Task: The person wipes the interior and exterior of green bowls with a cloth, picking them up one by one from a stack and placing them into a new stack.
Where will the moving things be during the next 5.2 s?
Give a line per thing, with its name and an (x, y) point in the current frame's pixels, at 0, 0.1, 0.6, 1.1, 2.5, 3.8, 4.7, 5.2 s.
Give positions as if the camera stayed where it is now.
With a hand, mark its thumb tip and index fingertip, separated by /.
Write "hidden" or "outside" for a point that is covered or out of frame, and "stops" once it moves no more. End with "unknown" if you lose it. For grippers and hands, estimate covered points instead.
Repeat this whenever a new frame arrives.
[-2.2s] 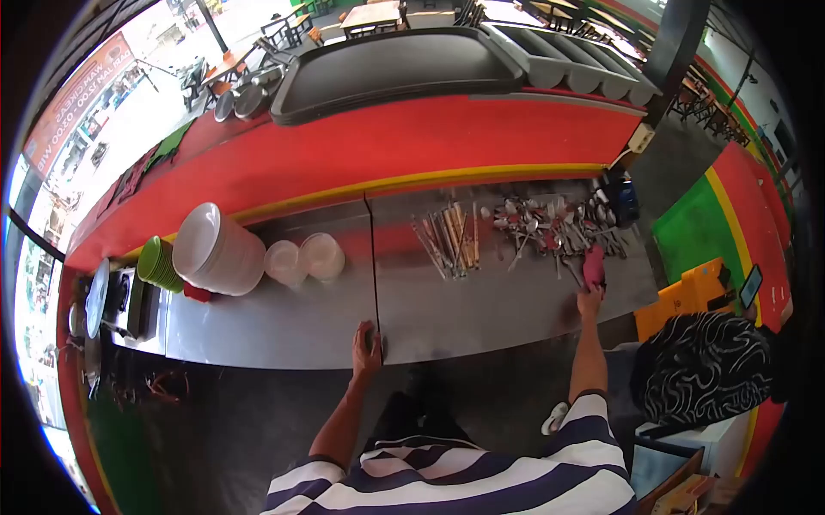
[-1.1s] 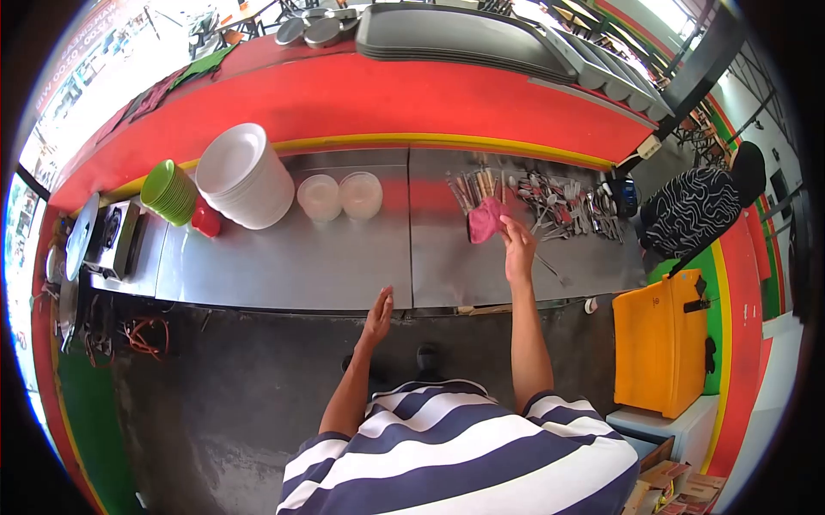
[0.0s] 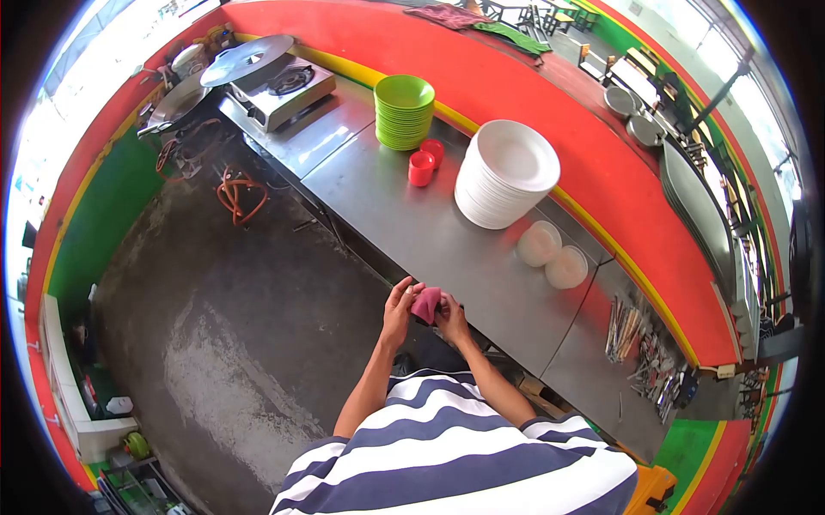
pink and black cloth: (427, 305) (425, 303) (404, 228) (406, 174) (409, 85) (327, 140) (287, 233) (263, 201)
green bowl: (404, 91) (404, 91) (404, 91) (404, 91) (384, 66) (341, 123) (302, 220) (263, 174)
left hand: (409, 288)/(412, 278) (400, 280)/(403, 270) (370, 210)/(368, 204) (357, 155)/(361, 157) (361, 56)/(365, 52) (323, 107)/(336, 113) (296, 185)/(313, 197) (256, 157)/(282, 158)
right hand: (433, 315)/(435, 296) (429, 304)/(429, 289) (420, 220)/(413, 217) (424, 170)/(416, 166) (423, 88)/(425, 80) (313, 161)/(327, 132) (280, 263)/(288, 229) (255, 229)/(264, 197)

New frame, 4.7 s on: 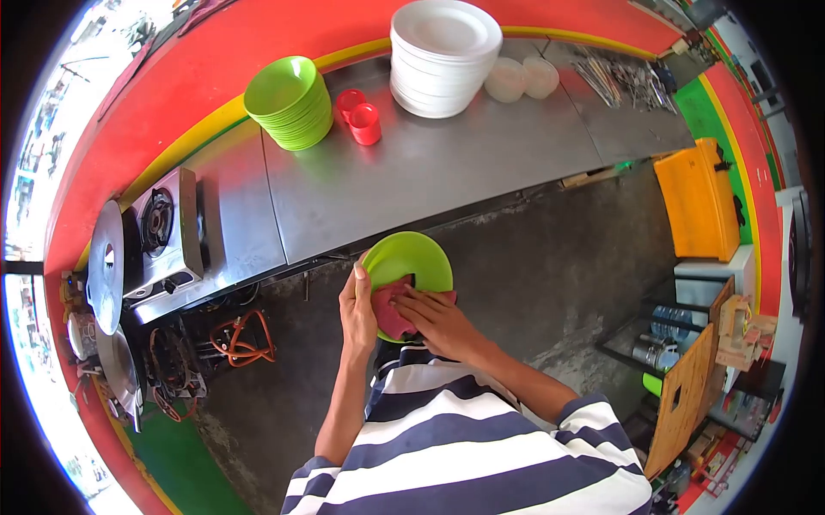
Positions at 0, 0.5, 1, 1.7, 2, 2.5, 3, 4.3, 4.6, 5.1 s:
pink and black cloth: (394, 309) (327, 322) (245, 313) (278, 275) (263, 259) (254, 246) (225, 240) (201, 247) (216, 243) (213, 252)
green bowl: (406, 281) (304, 309) (238, 296) (247, 271) (268, 234) (232, 229) (238, 221) (207, 214) (199, 207) (195, 217)
left hand: (359, 266)/(375, 253) (279, 308)/(291, 270) (212, 290)/(229, 280) (228, 261)/(245, 245) (246, 231)/(261, 220) (209, 215)/(232, 210) (218, 216)/(238, 206) (187, 201)/(210, 197) (180, 201)/(201, 189) (176, 209)/(197, 198)
right hand: (424, 333)/(396, 304) (356, 348)/(327, 318) (271, 337)/(246, 312) (304, 310)/(282, 278) (258, 316)/(250, 255) (273, 271)/(259, 248) (229, 281)/(227, 245) (201, 275)/(198, 247) (222, 259)/(214, 237) (224, 261)/(211, 239)

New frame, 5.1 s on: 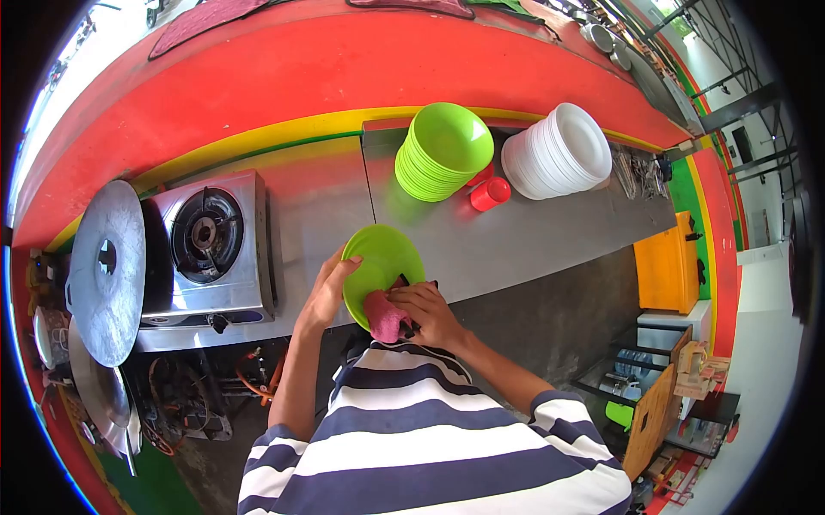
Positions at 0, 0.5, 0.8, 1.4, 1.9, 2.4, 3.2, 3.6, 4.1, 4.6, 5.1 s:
pink and black cloth: (385, 315) (374, 324) (392, 325) (450, 249) (394, 284) (388, 290) (367, 293) (385, 332) (406, 279) (400, 294) (383, 293)
green bowl: (383, 274) (373, 284) (371, 282) (386, 297) (375, 302) (367, 252) (352, 278) (358, 287) (390, 316) (362, 311) (341, 290)
left hand: (355, 259)/(367, 245) (341, 268)/(358, 257) (319, 246)/(352, 254) (342, 259)/(364, 284) (352, 256)/(366, 277) (315, 252)/(350, 257) (320, 268)/(346, 280) (317, 283)/(332, 306) (354, 318)/(353, 314) (326, 298)/(335, 292) (313, 297)/(319, 296)
right hand: (398, 327)/(392, 302) (397, 335)/(377, 310) (391, 343)/(386, 319) (442, 278)/(437, 265) (405, 304)/(394, 278) (383, 321)/(377, 295) (355, 318)/(340, 288) (395, 273)/(374, 270) (421, 280)/(393, 286) (398, 298)/(396, 288) (378, 296)/(380, 285)

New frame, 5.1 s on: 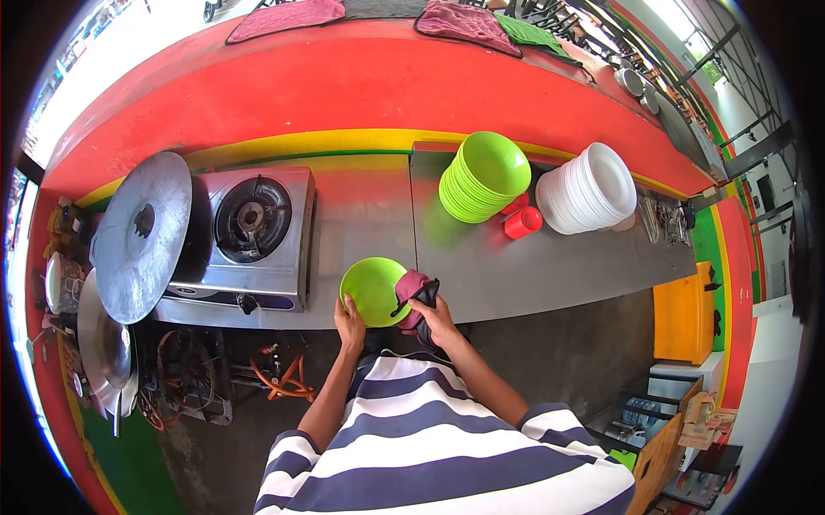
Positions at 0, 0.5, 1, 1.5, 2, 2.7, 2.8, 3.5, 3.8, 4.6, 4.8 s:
pink and black cloth: (415, 300) (410, 290) (468, 290) (520, 260) (563, 237) (540, 224) (536, 236) (564, 215) (544, 242) (574, 231) (560, 247)
green bowl: (376, 291) (364, 270) stops
green bowl: (495, 164) (495, 164) (495, 164) (497, 165) (511, 161) (546, 197) (539, 211) (571, 228) (552, 236) (563, 262) (561, 262)
left hand: (349, 293)/(353, 295) (348, 288)/(350, 285) (419, 290)/(424, 296) (486, 170)/(458, 161) (487, 157)/(473, 139) (519, 211)/(501, 198) (511, 219)/(492, 207) (542, 227)/(532, 223) (527, 237)/(508, 227) (542, 257)/(530, 243) (540, 263)/(527, 244)
right hand: (410, 302)/(413, 293) (409, 295)/(414, 283) (475, 292)/(483, 270) (524, 261)/(527, 243) (576, 226)/(567, 215) (526, 261)/(521, 236) (535, 278)/(525, 261) (558, 246)/(557, 218) (543, 282)/(536, 266) (578, 238)/(582, 222) (548, 275)/(553, 252)

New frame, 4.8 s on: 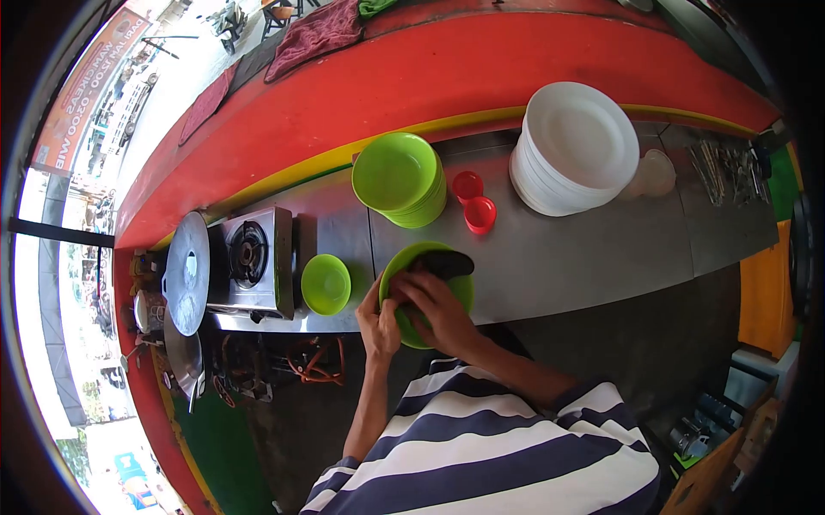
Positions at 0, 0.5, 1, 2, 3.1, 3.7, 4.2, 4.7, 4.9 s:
pink and black cloth: (432, 272) (362, 350) (330, 399) (298, 435) (373, 386) (392, 368) (376, 376) (422, 398) (431, 392)
green bowl: (427, 294) (366, 344) (329, 387) (302, 399) (359, 370) (392, 373) (383, 372) (397, 357) (407, 352)
left hand: (391, 297)/(390, 271) (329, 348)/(329, 327) (292, 395)/(290, 376) (272, 412)/(266, 397) (328, 386)/(317, 363) (359, 388)/(350, 369) (349, 388)/(339, 367) (366, 376)/(357, 357) (375, 372)/(367, 352)
right hand: (414, 309)/(401, 285) (356, 369)/(340, 357) (340, 414)/(318, 397) (307, 447)/(284, 426) (393, 403)/(366, 389) (405, 378)/(383, 369) (386, 385)/(357, 377) (438, 413)/(401, 397) (443, 404)/(411, 392)

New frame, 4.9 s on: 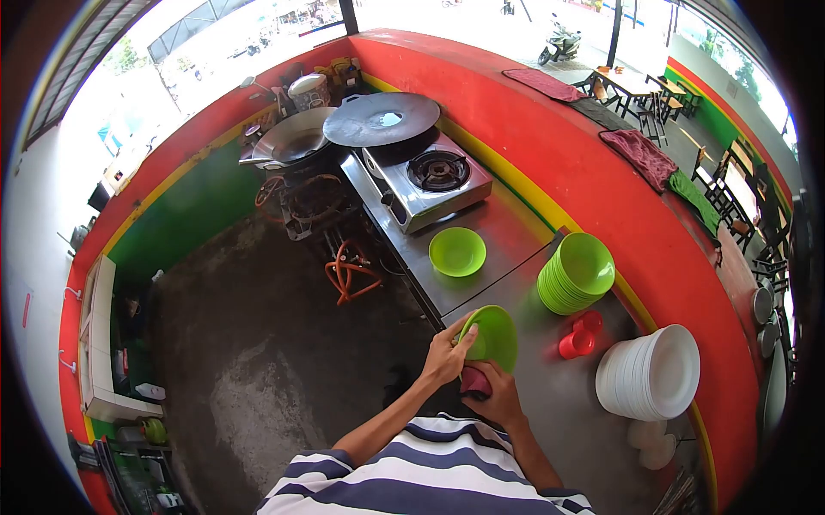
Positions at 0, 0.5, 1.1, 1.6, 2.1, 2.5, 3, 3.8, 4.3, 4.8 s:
pink and black cloth: (474, 381) (528, 376) (505, 361) (527, 348) (495, 363) (509, 348) (513, 350) (536, 362) (528, 383) (547, 386)
green bowl: (486, 345) (493, 352) (476, 374) (483, 351) (485, 330) (486, 375) (483, 372) (494, 367) (493, 397) (521, 339)
left hand: (475, 327)/(477, 313) (448, 327)/(462, 329) (474, 338)/(478, 353) (459, 317)/(464, 339) (456, 316)/(473, 334) (494, 341)/(483, 362) (483, 346)/(469, 365) (461, 334)/(465, 360) (506, 368)/(489, 384) (467, 332)/(493, 335)
right hand: (463, 397)/(469, 365) (518, 367)/(524, 350) (497, 366)/(508, 340) (520, 355)/(530, 335) (480, 377)/(488, 354) (508, 344)/(514, 316) (517, 346)/(513, 319) (543, 346)/(534, 343) (519, 395)/(525, 366) (531, 387)/(550, 369)

